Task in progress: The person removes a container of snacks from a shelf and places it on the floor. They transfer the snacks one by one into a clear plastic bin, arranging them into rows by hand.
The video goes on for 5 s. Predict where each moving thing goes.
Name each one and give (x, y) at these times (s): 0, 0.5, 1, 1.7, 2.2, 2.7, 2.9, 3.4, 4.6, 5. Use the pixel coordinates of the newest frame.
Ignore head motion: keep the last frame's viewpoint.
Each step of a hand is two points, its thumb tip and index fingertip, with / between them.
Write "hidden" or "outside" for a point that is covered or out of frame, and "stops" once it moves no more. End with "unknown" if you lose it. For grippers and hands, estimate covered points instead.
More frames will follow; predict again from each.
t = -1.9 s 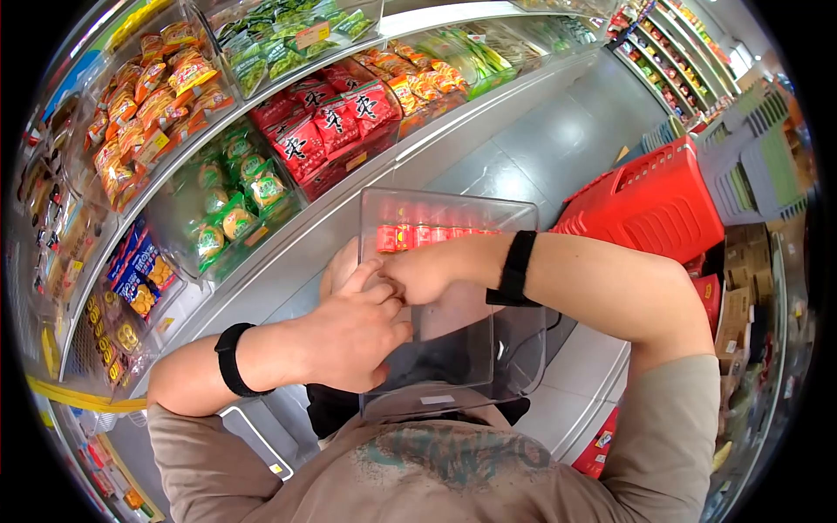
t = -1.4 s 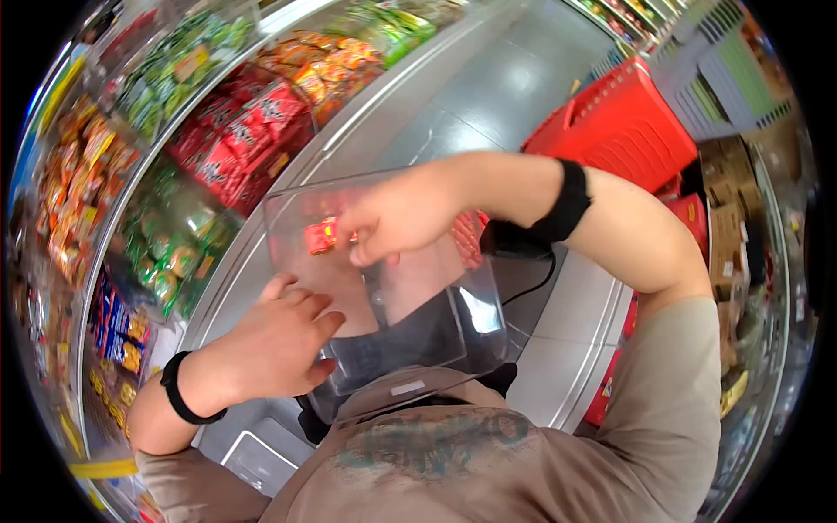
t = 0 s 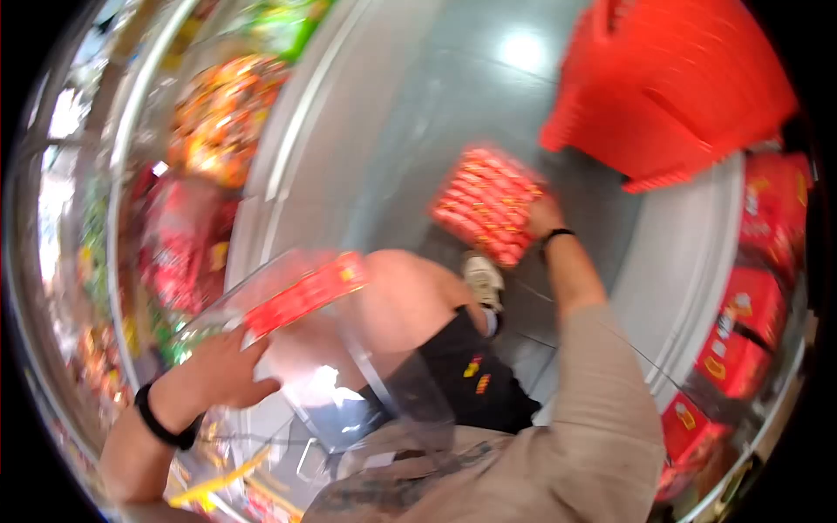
clear plastic bin: (327, 360) (306, 370) (287, 407) (256, 484) (312, 407) (322, 383) (323, 384) (317, 386) (313, 406) (315, 406)
red snack roll with gold ends: hidden (535, 209) (547, 200) (276, 409) (250, 344) (247, 330) (249, 329) (248, 329) hidden hidden
red snack roll with gold ends: hidden hidden (554, 205) (227, 447) (247, 382) (277, 386) (279, 389) (293, 388) (322, 322) (332, 325)
left hand: (279, 386)/(264, 339) (257, 392)/(255, 354) (213, 363)/(223, 352) (261, 474)/(227, 455) (234, 384)/(230, 377) (241, 382)/(245, 355) (242, 390)/(243, 358) (251, 412)/(242, 366) (261, 421)/(255, 392) (256, 421)/(254, 395)
right hand: (528, 218)/(529, 210) (530, 233)/(536, 211) (537, 218)/(550, 205) (222, 473)/(227, 443) (244, 416)/(249, 381) (280, 416)/(276, 383) (282, 419)/(278, 385) (296, 410)/(288, 382) (346, 352)/(339, 335) (374, 368)/(379, 350)

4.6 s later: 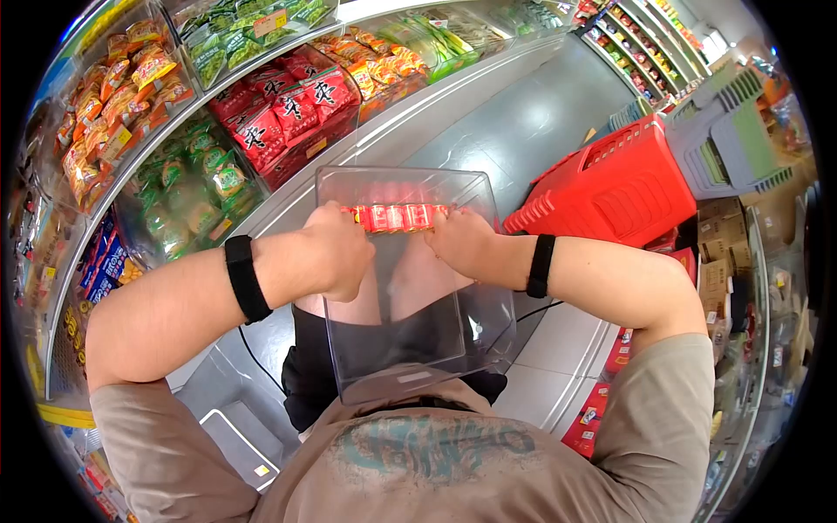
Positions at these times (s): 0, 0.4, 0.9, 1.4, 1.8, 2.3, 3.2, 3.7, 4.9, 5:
clear plastic bin: (412, 281) (413, 282) (425, 272) (446, 249) (453, 237) (433, 227) (471, 231) (453, 265) (472, 258) (472, 259)
red snack roll with gold ends: (429, 228) (438, 231) (450, 235) stops
red snack roll with gold ends: hidden hidden hidden hidden hidden hidden (542, 217) (448, 235) (435, 236) (435, 236)
red snack roll with gold ends: hidden hidden hidden hidden hidden hidden (556, 212) (502, 195) (492, 194) (484, 191)
left hand: (345, 285)/(341, 258) (344, 281)/(345, 259) (365, 277)/(378, 241) (402, 260)/(415, 229) (427, 235)/(433, 213) (408, 234)/(411, 214) (500, 268)/(503, 211) (448, 238)/(433, 220) (498, 215)/(483, 182) (512, 223)/(498, 171)
right hand: (449, 249)/(441, 239) (455, 271)/(458, 262) (555, 173)/(546, 162) (485, 258)/(492, 250) (476, 250)/(488, 241) (476, 248)/(479, 244) (554, 219)/(556, 195) (504, 198)/(507, 186) (518, 191)/(521, 175) (514, 183)/(517, 178)

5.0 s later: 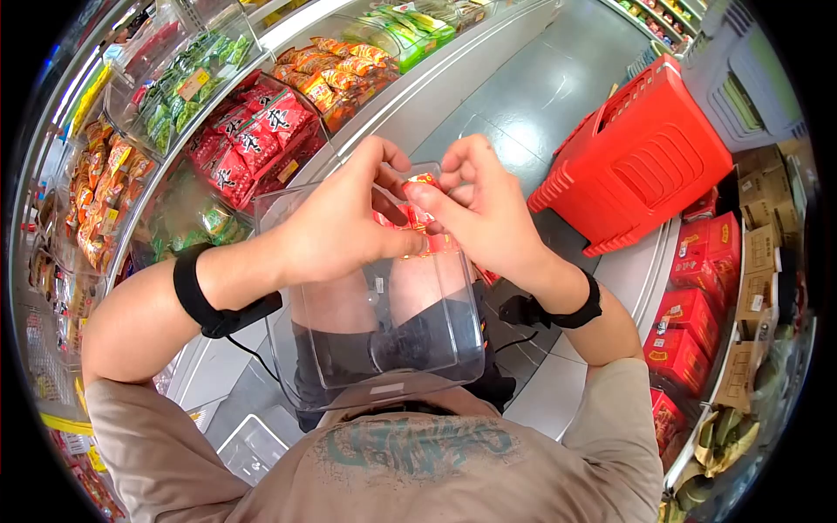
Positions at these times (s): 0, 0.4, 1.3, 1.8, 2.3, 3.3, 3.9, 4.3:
clear plastic bin: (373, 288) (366, 296) (376, 282) (381, 266) (383, 257) (368, 301) (386, 292) (387, 287)
red snack roll with gold ends: (420, 194) (370, 254) (380, 246) stops
red snack roll with gold ends: hidden hidden hidden hidden (512, 240) (361, 260) (377, 262) hidden
red snack roll with gold ends: hidden hidden hidden hidden hidden (425, 223) (435, 238) (439, 238)
left hand: (421, 239)/(404, 175) (368, 279)/(360, 237) (390, 261)/(380, 245) (410, 255)/(387, 238) (389, 234)/(364, 224) (354, 286)/(351, 243) (371, 276)/(365, 263) (375, 303)/(373, 282)
right hand: (418, 188)/(437, 176) (425, 193)/(430, 195) (508, 247)/(513, 241) (502, 251)/(503, 246) (507, 243)/(512, 235) (414, 239)/(404, 217) (435, 257)/(423, 227) (439, 257)/(427, 225)

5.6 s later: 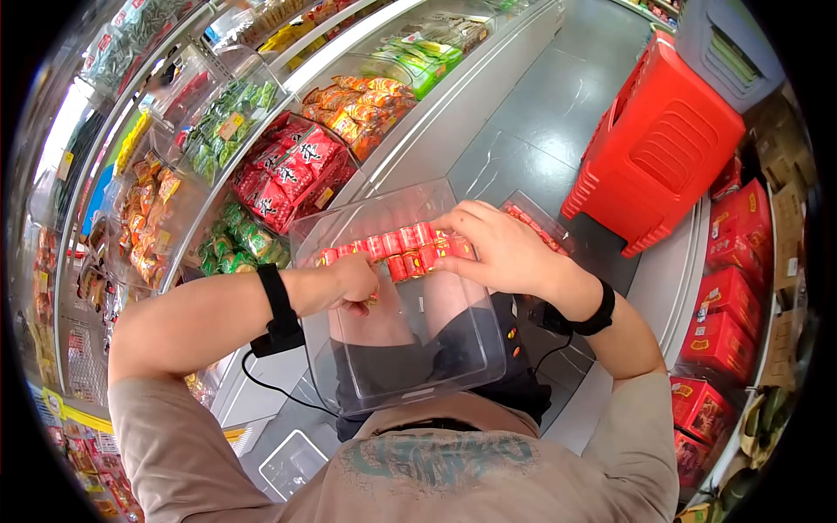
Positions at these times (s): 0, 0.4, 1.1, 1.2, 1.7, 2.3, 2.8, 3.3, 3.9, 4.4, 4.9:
red snack roll with gold ends: (370, 295) (381, 282) hidden hidden hidden (379, 268) stops
red snack roll with gold ends: hidden hidden hidden hidden hidden (553, 242) (414, 202) (388, 255) hidden hidden (365, 275)
red snack roll with gold ends: hidden hidden hidden hidden hidden (560, 246) (444, 190) (437, 224) stops
left hand: (380, 288)/(374, 280) (391, 280)/(389, 276) (408, 262)/(401, 261) (411, 254)/(399, 253) (392, 141)/(377, 158) (361, 138)/(364, 144) (398, 233)/(398, 165) (391, 279)/(376, 251) (373, 291)/(366, 286) (378, 286)/(388, 275) (396, 231)/(382, 219)
right hand: (444, 265)/(442, 228) (459, 270)/(458, 240) (571, 239)/(573, 239) (554, 252)/(559, 249) (538, 279)/(540, 269) (547, 250)/(552, 241) (411, 199)/(414, 180) (410, 238)/(419, 231) (426, 237)/(432, 232) (430, 240)/(434, 231) (438, 243)/(423, 209)

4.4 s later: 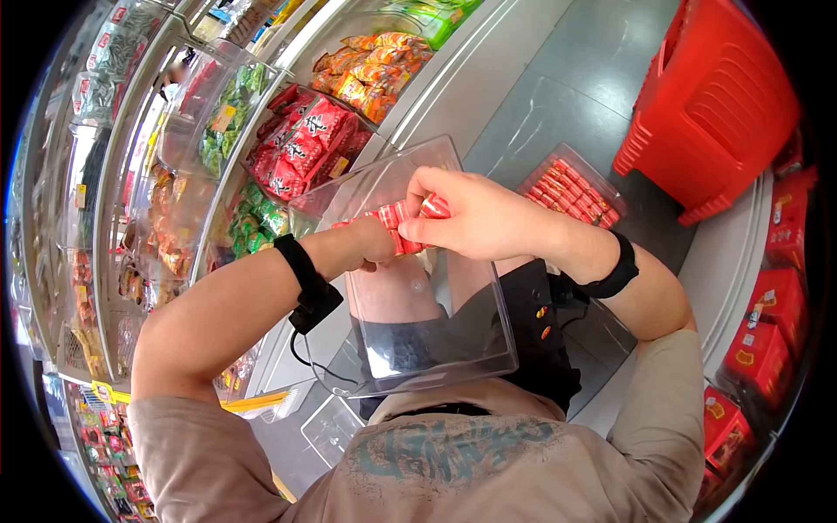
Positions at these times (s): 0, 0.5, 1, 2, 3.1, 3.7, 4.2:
clear plastic bin: (408, 272) (408, 272) (408, 272) (404, 271) (413, 271) (427, 279) (427, 279)
red snack roll with gold ends: (435, 208) (447, 205) (381, 222) hidden (367, 257) stops
left hand: (388, 264)/(402, 250) (372, 219)/(364, 202) (362, 262)/(348, 232) (377, 279)/(375, 276) (130, 345)/(139, 349) (159, 473)/(145, 469) (212, 464)/(208, 461)
right hand: (408, 230)/(419, 216) (419, 233)/(405, 189) (362, 287)/(337, 202) (440, 242)/(433, 190) (484, 273)/(469, 226) (485, 281)/(483, 256) (531, 254)/(536, 213)

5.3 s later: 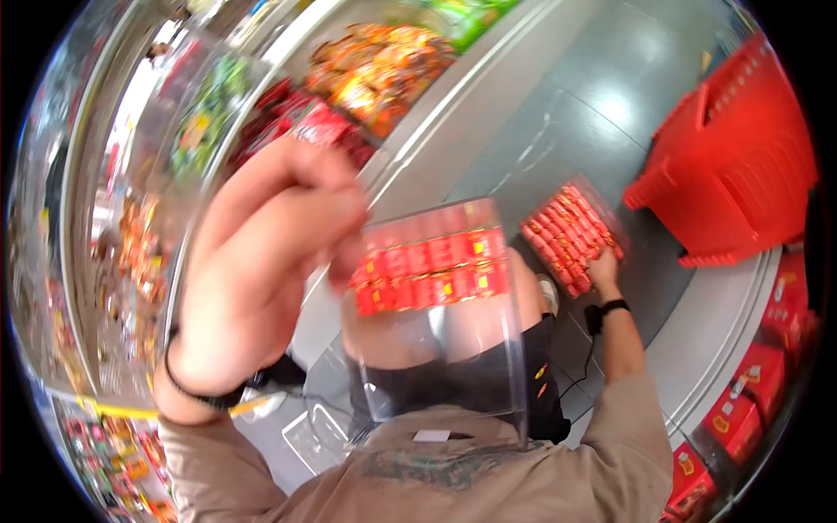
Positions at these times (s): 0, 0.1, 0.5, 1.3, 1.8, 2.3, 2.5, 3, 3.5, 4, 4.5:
red snack roll with gold ends: (596, 258) (613, 237) (459, 329) hidden hidden (348, 319) (347, 325) hidden hidden hidden hidden
left hand: (328, 195)/(337, 200) (350, 215)/(352, 194) (397, 388)/(392, 322) (329, 326)/(334, 320) (339, 326)/(350, 315) (334, 373)/(345, 331) (336, 386)/(341, 338) (342, 377)/(331, 347) (345, 380)/(348, 352) (395, 430)/(424, 398) (403, 407)/(422, 385)
right hand: (593, 257)/(600, 250) (608, 234)/(619, 235) (478, 349)/(489, 314) (447, 379)/(453, 352) (457, 369)/(468, 343) (462, 376)/(465, 356) (462, 375)/(465, 358) (465, 375)/(468, 364) (626, 245)/(629, 236) (577, 255)/(588, 242) (570, 254)/(573, 253)

